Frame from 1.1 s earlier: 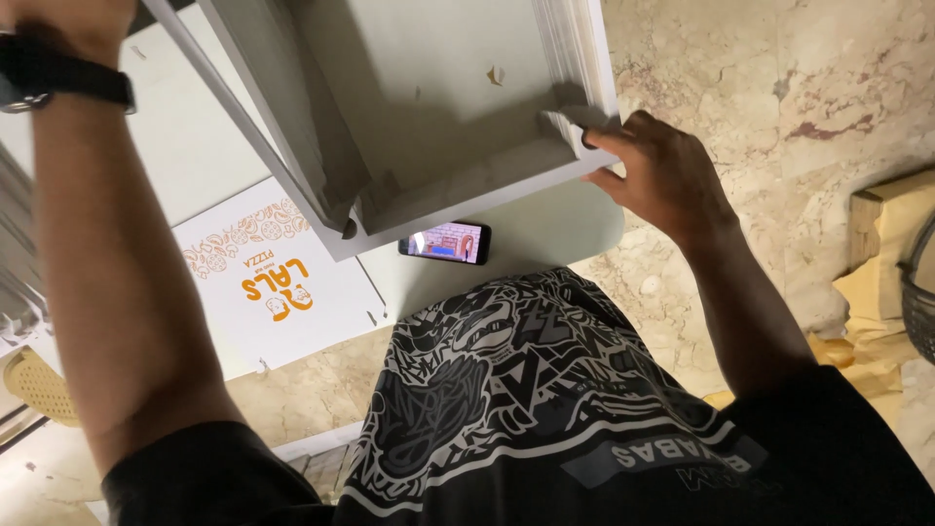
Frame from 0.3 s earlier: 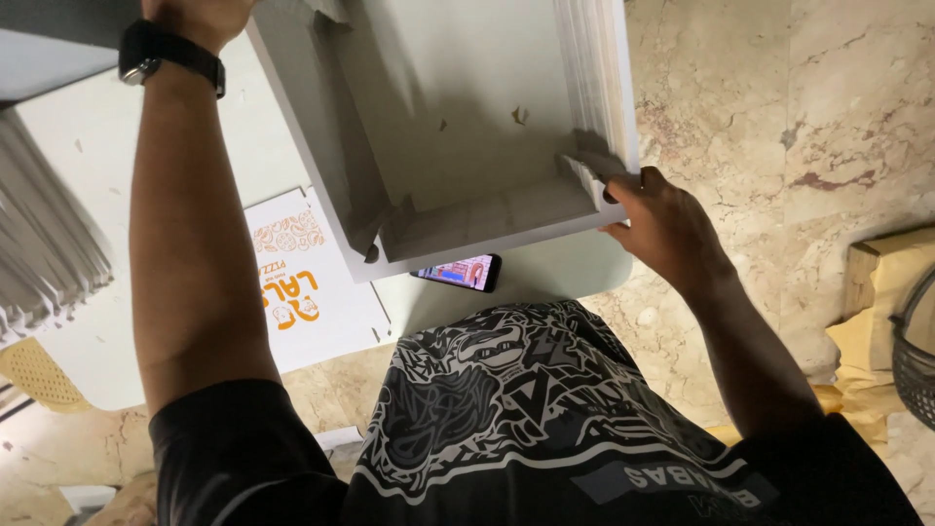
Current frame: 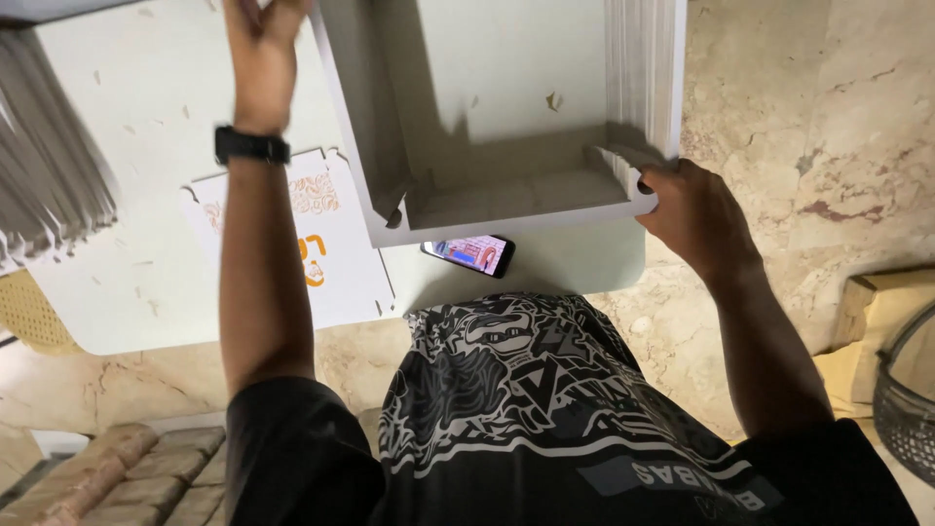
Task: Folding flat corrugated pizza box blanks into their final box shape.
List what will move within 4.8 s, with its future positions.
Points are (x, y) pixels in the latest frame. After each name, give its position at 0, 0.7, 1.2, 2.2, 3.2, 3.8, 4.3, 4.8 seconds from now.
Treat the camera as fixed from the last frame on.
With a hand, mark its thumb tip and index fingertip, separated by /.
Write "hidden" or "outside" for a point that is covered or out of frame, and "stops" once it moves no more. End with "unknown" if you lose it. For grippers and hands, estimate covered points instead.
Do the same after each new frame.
stack of white cardboard offcut frames: (504, 80) (525, 123) (523, 124) (530, 141) (536, 133) (564, 55) stops
left hand: (295, 5)/outside (443, 249)/(453, 218) (456, 225)/(452, 227) (486, 232)/(472, 209) (468, 223)/(482, 226) (329, 320)/(329, 337) (340, 313)/(349, 313) (329, 327)/(343, 321)
right hand: (644, 206)/(652, 196) (640, 217)/(660, 189) (649, 211)/(665, 195) (619, 250)/(657, 157) (574, 211)/(572, 204) (590, 309)/(586, 304) (472, 318)/(464, 313) (290, 183)/(282, 152)

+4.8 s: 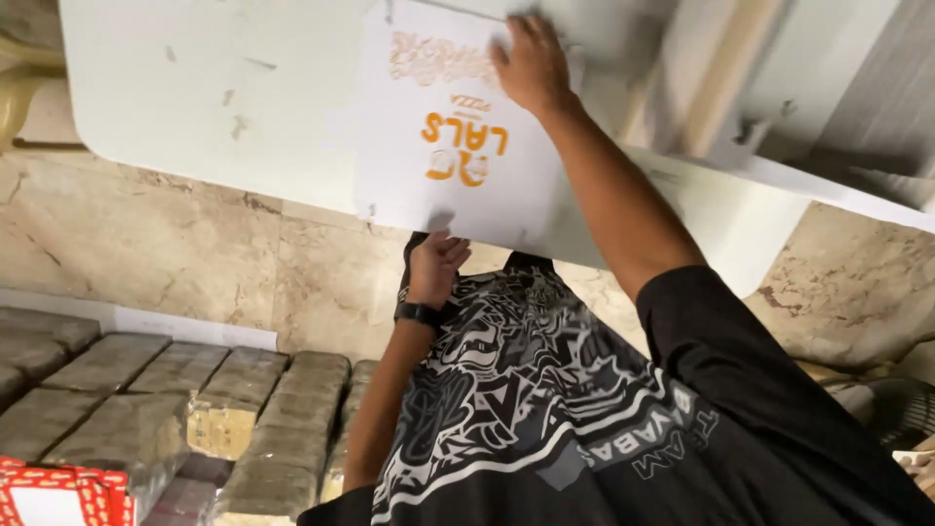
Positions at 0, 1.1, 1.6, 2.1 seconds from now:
white LALS pizza box blank: (465, 129) outside outside outside
right hand: (493, 51)/(512, 11) outside (197, 83)/(225, 89) (575, 308)/(569, 315)

